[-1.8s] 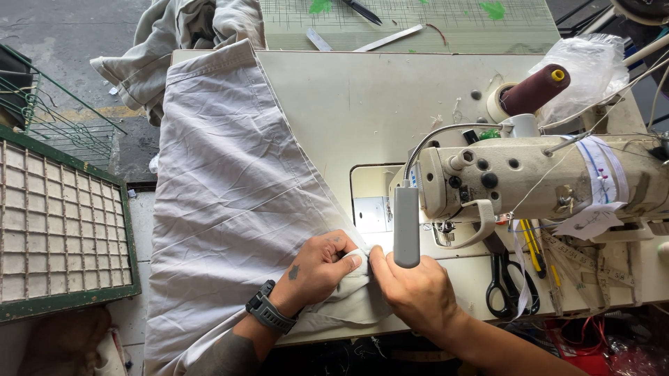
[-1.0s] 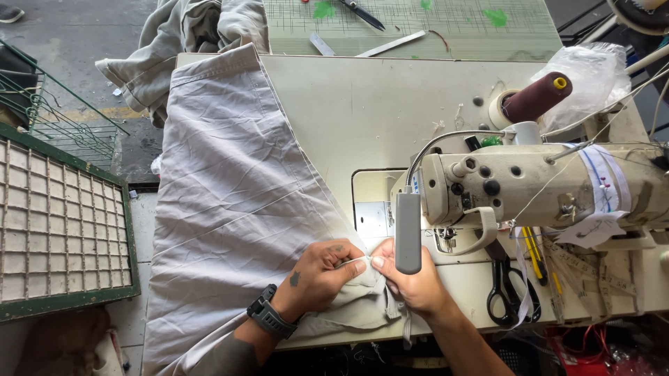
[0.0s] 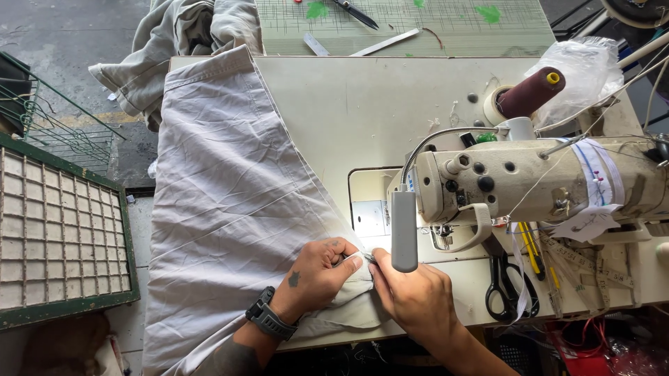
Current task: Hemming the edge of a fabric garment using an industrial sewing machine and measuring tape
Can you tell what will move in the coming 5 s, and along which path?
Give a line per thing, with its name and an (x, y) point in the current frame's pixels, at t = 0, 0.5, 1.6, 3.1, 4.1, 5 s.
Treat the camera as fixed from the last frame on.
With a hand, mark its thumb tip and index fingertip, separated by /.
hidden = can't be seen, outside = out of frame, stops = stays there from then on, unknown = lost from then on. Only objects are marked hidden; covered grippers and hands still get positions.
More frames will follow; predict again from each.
small black thread snips: (371, 259) hidden hidden hidden (392, 275) (401, 274)
right hand: (374, 263)/(379, 263) (378, 261)/(384, 276) (373, 249)/(373, 255) (381, 258)/(381, 272) (375, 263)/(377, 267) (380, 267)/(402, 247)

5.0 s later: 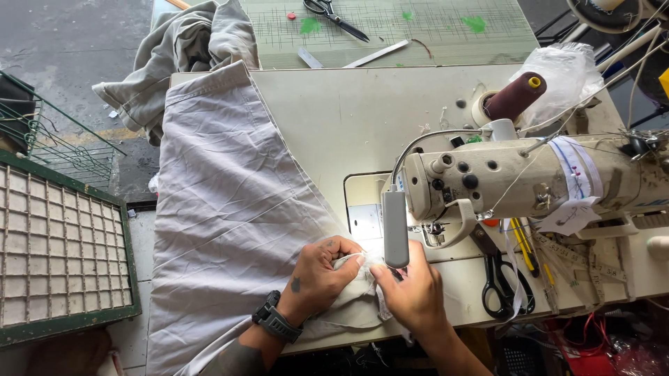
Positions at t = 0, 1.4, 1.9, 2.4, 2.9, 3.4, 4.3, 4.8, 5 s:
small black thread snips: (396, 275) (375, 265) (384, 273) (394, 281) (403, 275) (400, 275) (401, 275) (376, 271) (373, 270)
left hand: (359, 258)/(359, 264) (362, 262)/(364, 265) (361, 262)/(361, 266) (362, 260)/(363, 266) (359, 258)/(362, 263) (361, 258)/(366, 260) (360, 260)/(336, 273) stops
right hand: (376, 268)/(396, 249) (375, 269)/(380, 269) (371, 269)/(385, 281) (371, 271)/(379, 278) (375, 268)/(394, 256) (379, 262)/(390, 277) (384, 274)/(394, 254) (375, 277)/(377, 265) (374, 274)/(377, 268)

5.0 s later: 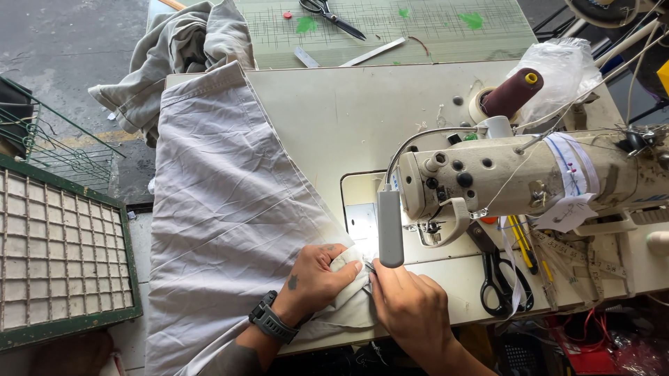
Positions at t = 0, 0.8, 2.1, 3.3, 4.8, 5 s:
light grey fabric garment: (237, 225) (241, 226) (238, 224) (240, 224) (243, 234) (247, 239)
small black thread snips: (371, 268) (400, 273) (370, 264) hidden (420, 277) (438, 266)
left hand: (358, 262)/(333, 275) (360, 264)/(356, 274) (356, 259)/(350, 272) (348, 252)/(350, 261) (360, 266)/(323, 275) (390, 319)/(382, 324)
right hand: (372, 273)/(375, 266) (372, 265)/(389, 277) (369, 270)/(372, 259) (362, 261)/(374, 273) (404, 267)/(401, 257) (421, 269)/(440, 243)

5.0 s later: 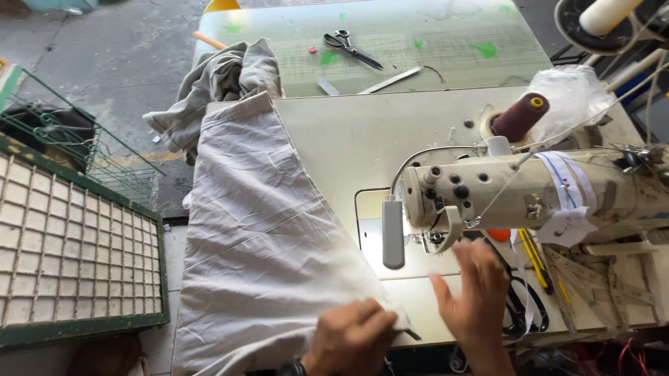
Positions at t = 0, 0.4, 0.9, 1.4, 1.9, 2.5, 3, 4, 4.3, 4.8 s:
light grey fabric garment: (267, 240) (264, 251) (251, 266) (227, 335) (303, 320) (364, 331) (352, 350) (363, 362) (363, 365) (358, 368)
small black thread snips: (445, 276) (472, 259) stops
left hand: (393, 320)/(386, 325) (351, 330)/(347, 325) (357, 343)/(333, 325) outside (230, 226)/(190, 253) (352, 241)/(341, 257) (365, 292)/(371, 278) (385, 310)/(375, 313) (370, 333)/(372, 334) (397, 345)/(397, 339)
right hand: (429, 279)/(447, 255) (374, 349)/(383, 300) (343, 328)/(348, 309) (249, 286)/(246, 293) (462, 314)/(470, 331) (421, 326)/(430, 284) (389, 282)/(388, 299) (408, 310)/(427, 281) (404, 331)/(405, 327) (413, 345)/(422, 335)

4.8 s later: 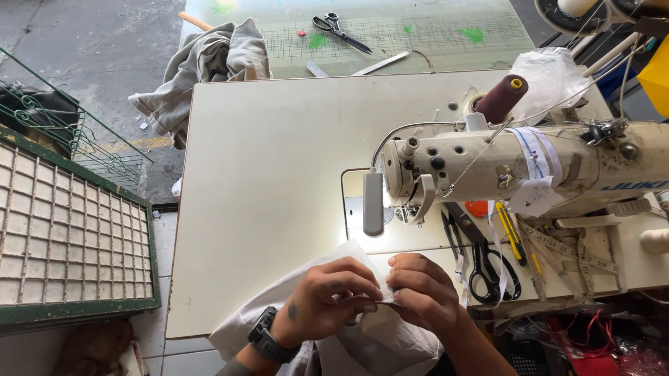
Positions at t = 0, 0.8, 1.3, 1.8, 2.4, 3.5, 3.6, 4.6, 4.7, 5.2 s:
left hand: (375, 303)/(376, 297) (365, 291)/(369, 295) (358, 292)/(362, 299) (311, 276)/(315, 285) (356, 299)/(357, 300) (373, 286)/(374, 286) (368, 283)/(368, 283) (329, 272)/(337, 286) (320, 268)/(326, 282) (318, 266)/(326, 277)
right hand: (390, 302)/(399, 294) (387, 298)/(404, 288) (382, 292)/(385, 285) (410, 296)/(409, 290) (395, 308)/(393, 302) (382, 299)/(376, 290) (382, 301)/(379, 294) (393, 292)/(382, 274) stops

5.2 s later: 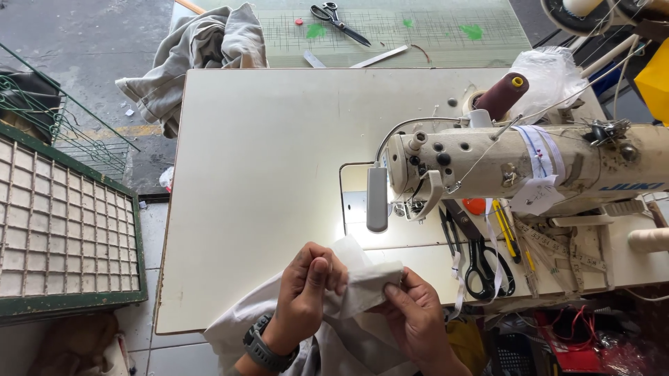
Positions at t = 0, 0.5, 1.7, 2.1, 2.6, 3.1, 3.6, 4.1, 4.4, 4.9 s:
light grey fabric garment: (340, 319) (341, 320) (340, 324) (336, 319) (338, 322) (340, 321) (339, 324) (328, 309) (342, 312) (344, 313)
left hand: (321, 262)/(328, 274) (352, 269)/(349, 282) (361, 289)/(341, 253) (334, 252)/(342, 246) (338, 271)/(330, 279) (333, 265)/(324, 267) (339, 280)/(329, 287) (334, 328)/(322, 339) (332, 243)/(333, 267) (339, 270)/(329, 273)
right hand: (387, 286)/(378, 272) (367, 290)/(373, 262) (388, 265)/(373, 258) (353, 280)/(368, 272) (347, 293)/(365, 300) (367, 271)/(368, 277) (363, 293)/(364, 297) (389, 331)/(400, 330) (372, 250)/(364, 264) (396, 251)/(391, 247)

